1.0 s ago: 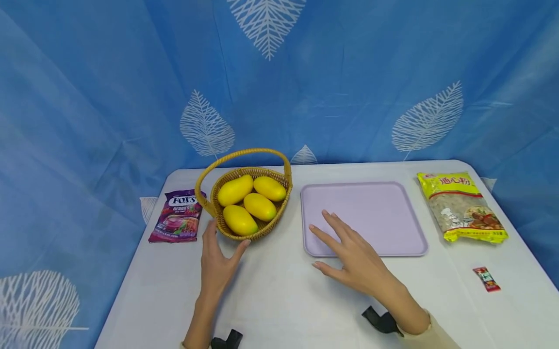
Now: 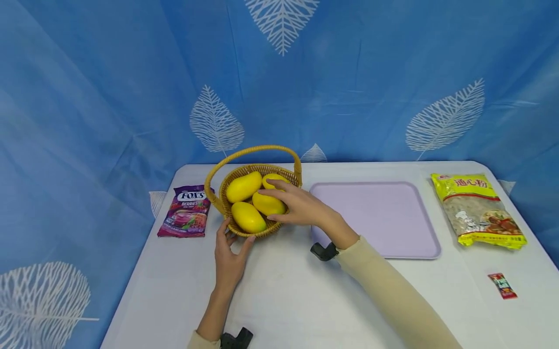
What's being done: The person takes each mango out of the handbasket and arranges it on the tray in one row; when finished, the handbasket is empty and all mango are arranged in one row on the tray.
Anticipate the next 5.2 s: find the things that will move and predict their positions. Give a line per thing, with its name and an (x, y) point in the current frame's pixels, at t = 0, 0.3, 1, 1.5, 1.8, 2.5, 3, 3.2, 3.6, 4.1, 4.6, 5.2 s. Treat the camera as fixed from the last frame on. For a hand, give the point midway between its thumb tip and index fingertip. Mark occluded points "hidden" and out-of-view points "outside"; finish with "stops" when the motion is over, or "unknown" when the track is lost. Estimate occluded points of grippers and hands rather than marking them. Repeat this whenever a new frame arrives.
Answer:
yellow mango: (268, 203) (268, 203) (267, 204) (267, 203) (268, 200) (291, 192) (328, 202) (331, 205) (332, 207) (327, 208) stops
right hand: (266, 207) (263, 209) (265, 210) (265, 209) (265, 206) (290, 200) (327, 208) (329, 210) (329, 211) (322, 216) (318, 218) (313, 213)

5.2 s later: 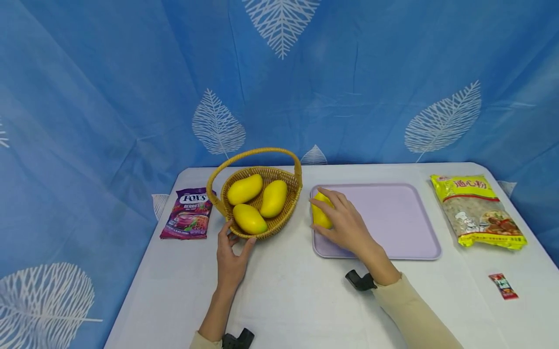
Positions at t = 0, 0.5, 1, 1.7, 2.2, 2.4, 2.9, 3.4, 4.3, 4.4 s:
yellow mango: (273, 199) (273, 199) (270, 195) (270, 195) (270, 197) (270, 197) (270, 194) (280, 189) (338, 199) (344, 200)
right hand: (313, 214) (280, 199) (269, 202) (265, 204) (265, 204) (265, 203) (267, 201) (277, 199) (335, 212) (341, 212)

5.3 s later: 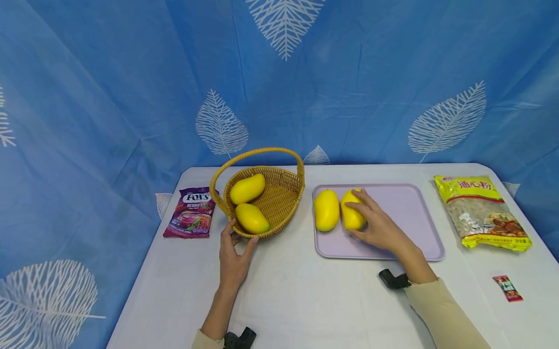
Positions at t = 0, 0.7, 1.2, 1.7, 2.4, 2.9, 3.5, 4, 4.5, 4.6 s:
yellow mango: (252, 218) (252, 218) (252, 218) (252, 218) (252, 218) (250, 217) (251, 214) (253, 210) (262, 203) (266, 202)
right hand: (351, 220) (350, 221) (346, 215) (309, 209) (253, 217) (245, 225) (248, 223) (250, 220) (259, 213) (263, 211)

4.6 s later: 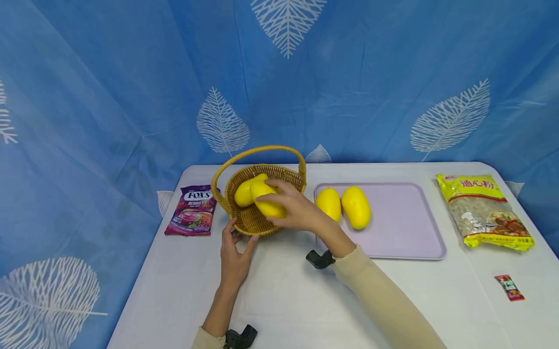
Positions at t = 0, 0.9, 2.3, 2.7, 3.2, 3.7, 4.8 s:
yellow mango: (268, 201) (325, 187) (384, 208) stops
right hand: (264, 210) (321, 196) (379, 215) (379, 215) (379, 217) (361, 204) (262, 207)

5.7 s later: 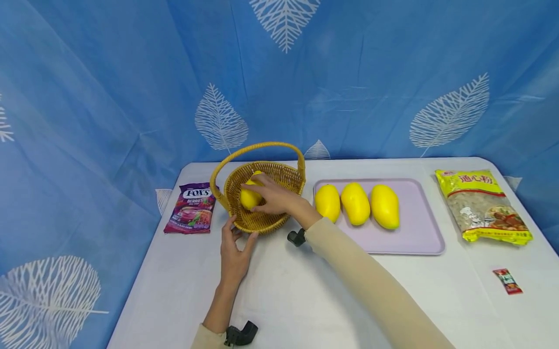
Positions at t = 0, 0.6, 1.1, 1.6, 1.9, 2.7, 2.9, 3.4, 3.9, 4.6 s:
yellow mango: (252, 191) (252, 196) (256, 193) (267, 190) (277, 190) (328, 187) (348, 185) (394, 189) (414, 205) (412, 209)
right hand: (247, 199) (247, 210) (250, 206) (261, 203) (270, 204) (322, 201) (344, 199) (389, 200) (408, 214) (406, 218)

